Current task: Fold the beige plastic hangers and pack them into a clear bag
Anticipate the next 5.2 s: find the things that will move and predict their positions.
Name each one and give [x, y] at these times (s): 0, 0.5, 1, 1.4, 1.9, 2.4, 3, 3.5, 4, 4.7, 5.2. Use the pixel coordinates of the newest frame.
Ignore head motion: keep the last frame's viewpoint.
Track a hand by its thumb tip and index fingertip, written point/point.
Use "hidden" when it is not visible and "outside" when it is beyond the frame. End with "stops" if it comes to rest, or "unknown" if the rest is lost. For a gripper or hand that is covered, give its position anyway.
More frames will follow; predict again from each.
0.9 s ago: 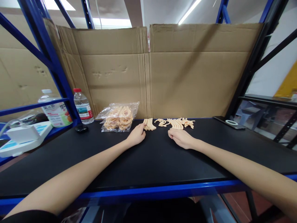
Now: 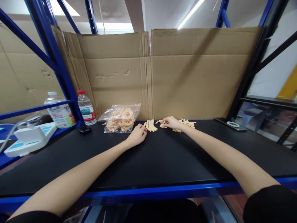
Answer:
beige plastic hanger arm: [145, 125] [148, 121] [149, 124] [153, 126] [149, 137] [151, 138] [152, 139] [152, 138] [152, 138] [150, 133] [152, 130]
beige plastic hanger hook: [163, 123] [166, 116] [167, 129] [168, 129] [170, 129] [168, 132] [168, 132] [169, 132] [169, 133] [170, 128] [164, 128]
left hand: [145, 133]/[147, 133] [147, 128]/[149, 129] [162, 140]/[160, 139] [162, 138]/[154, 121] [165, 141]/[159, 138] [167, 144]/[161, 141] [168, 145]/[162, 143] [167, 145]/[161, 143] [168, 146]/[161, 143] [166, 141]/[160, 136] [165, 140]/[162, 136]
right hand: [163, 126]/[161, 125] [167, 114]/[166, 115] [167, 129]/[167, 128] [167, 134]/[168, 132] [166, 135]/[166, 135] [165, 140]/[166, 139] [164, 142]/[166, 140] [165, 142]/[167, 140] [164, 143]/[166, 140] [164, 136]/[165, 137] [169, 125]/[167, 127]

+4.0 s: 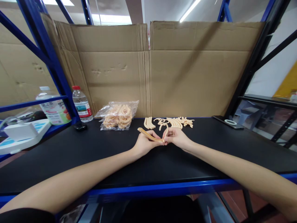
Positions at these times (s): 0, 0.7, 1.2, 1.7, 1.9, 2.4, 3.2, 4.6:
beige plastic hanger arm: [149, 136] [147, 131] [149, 128] [147, 127] [147, 127] [147, 127] [147, 130] [148, 126]
beige plastic hanger hook: [167, 131] [168, 126] [162, 126] [160, 125] [160, 126] [160, 126] [158, 131] [157, 124]
beige plastic hanger arm: [171, 122] [171, 122] [171, 121] [171, 121] [173, 122] [173, 113] [166, 122] [171, 123]
left hand: [165, 143]/[158, 141] [163, 138]/[157, 134] [163, 137]/[160, 134] [161, 135]/[159, 132] [161, 135]/[158, 132] [161, 135]/[158, 132] [163, 140]/[159, 137] [161, 134]/[155, 133]
right hand: [162, 140]/[164, 137] [162, 133]/[163, 135] [167, 122]/[165, 124] [171, 127]/[169, 129] [173, 118]/[171, 119] [175, 117]/[175, 117] [164, 133]/[162, 128] [164, 131]/[166, 128]

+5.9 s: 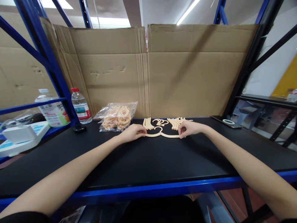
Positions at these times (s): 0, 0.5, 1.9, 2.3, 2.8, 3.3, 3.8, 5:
beige plastic hanger hook: hidden hidden [164, 122] [164, 122] [162, 123] [166, 118] [162, 112] [164, 117]
left hand: [146, 135]/[147, 136] [145, 134]/[146, 135] [143, 130]/[144, 130] [144, 128]/[146, 125] [142, 128]/[146, 128] [143, 124]/[145, 124] [150, 126]/[148, 126] [158, 136]/[153, 130]
right hand: [179, 139]/[181, 137] [178, 135]/[180, 135] [177, 130]/[178, 131] [170, 125]/[169, 124] [164, 125]/[163, 126] [170, 112]/[168, 115] [163, 114]/[163, 115] [164, 129]/[165, 126]

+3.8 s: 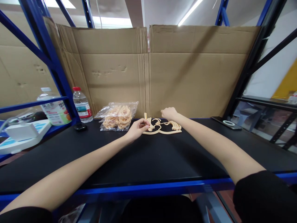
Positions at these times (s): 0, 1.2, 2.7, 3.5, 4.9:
beige plastic hanger arm: [147, 121] [146, 126] [149, 133] [149, 128] [147, 127]
beige plastic hanger hook: [163, 112] [165, 118] [166, 129] [165, 127] [158, 125]
left hand: [151, 127]/[149, 126] [159, 136]/[154, 131] [162, 140]/[157, 138] [162, 136]/[156, 134] [161, 135]/[159, 133]
right hand: [163, 115]/[164, 116] [165, 129]/[166, 127] [161, 138]/[163, 137] [160, 136]/[161, 136] [173, 127]/[171, 129]

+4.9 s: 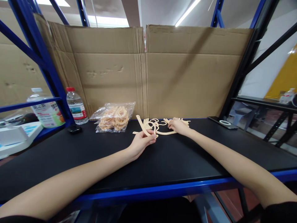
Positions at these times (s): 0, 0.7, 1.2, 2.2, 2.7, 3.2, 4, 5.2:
beige plastic hanger arm: [143, 128] [143, 128] [143, 128] [145, 130] [145, 131] [144, 130] [136, 122] [147, 137]
beige plastic hanger hook: [155, 126] [154, 126] [154, 126] [153, 130] [153, 133] [151, 130] [149, 116] [157, 129]
beige plastic hanger arm: [168, 122] [159, 119] [158, 129] [161, 124] [160, 126] [158, 127] [167, 125] [169, 136]
left hand: [158, 136]/[156, 134] [158, 136]/[156, 134] [158, 135]/[155, 134] [159, 139]/[155, 136] [159, 142]/[154, 139] [156, 142]/[152, 138] [148, 126]/[144, 125] [139, 136]/[138, 137]
right hand: [170, 127]/[169, 130] [167, 123]/[169, 119] [164, 125]/[163, 124] [160, 134]/[159, 132] [158, 137]/[157, 135] [156, 140]/[158, 138] [169, 125]/[171, 123] [173, 137]/[174, 136]

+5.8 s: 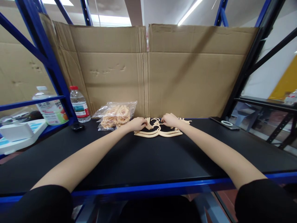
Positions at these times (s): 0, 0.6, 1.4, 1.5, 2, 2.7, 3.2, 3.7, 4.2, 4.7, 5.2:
beige plastic hanger arm: [147, 124] [142, 120] [146, 131] [146, 131] [145, 135] [147, 137] [145, 136] [146, 136] [147, 138] [144, 129] [146, 130]
beige plastic hanger hook: [162, 123] [164, 114] [160, 126] [160, 123] [163, 126] [162, 128] [165, 124] [163, 126] [163, 128] [163, 126] [157, 129]
left hand: [146, 125]/[147, 126] [139, 122]/[141, 121] [154, 132]/[149, 131] [155, 134]/[149, 131] [157, 141]/[153, 138] [160, 143]/[155, 140] [158, 141]/[154, 138] [159, 142]/[154, 140] [161, 144]/[156, 143] [157, 136]/[151, 134] [160, 140]/[156, 136]
right hand: [164, 122]/[162, 123] [167, 113]/[166, 113] [163, 131]/[164, 127] [163, 132]/[165, 126] [161, 134]/[162, 133] [159, 137]/[162, 136] [161, 136]/[162, 134] [160, 138]/[160, 138] [158, 141]/[160, 140] [158, 136]/[157, 137] [167, 123]/[164, 122]

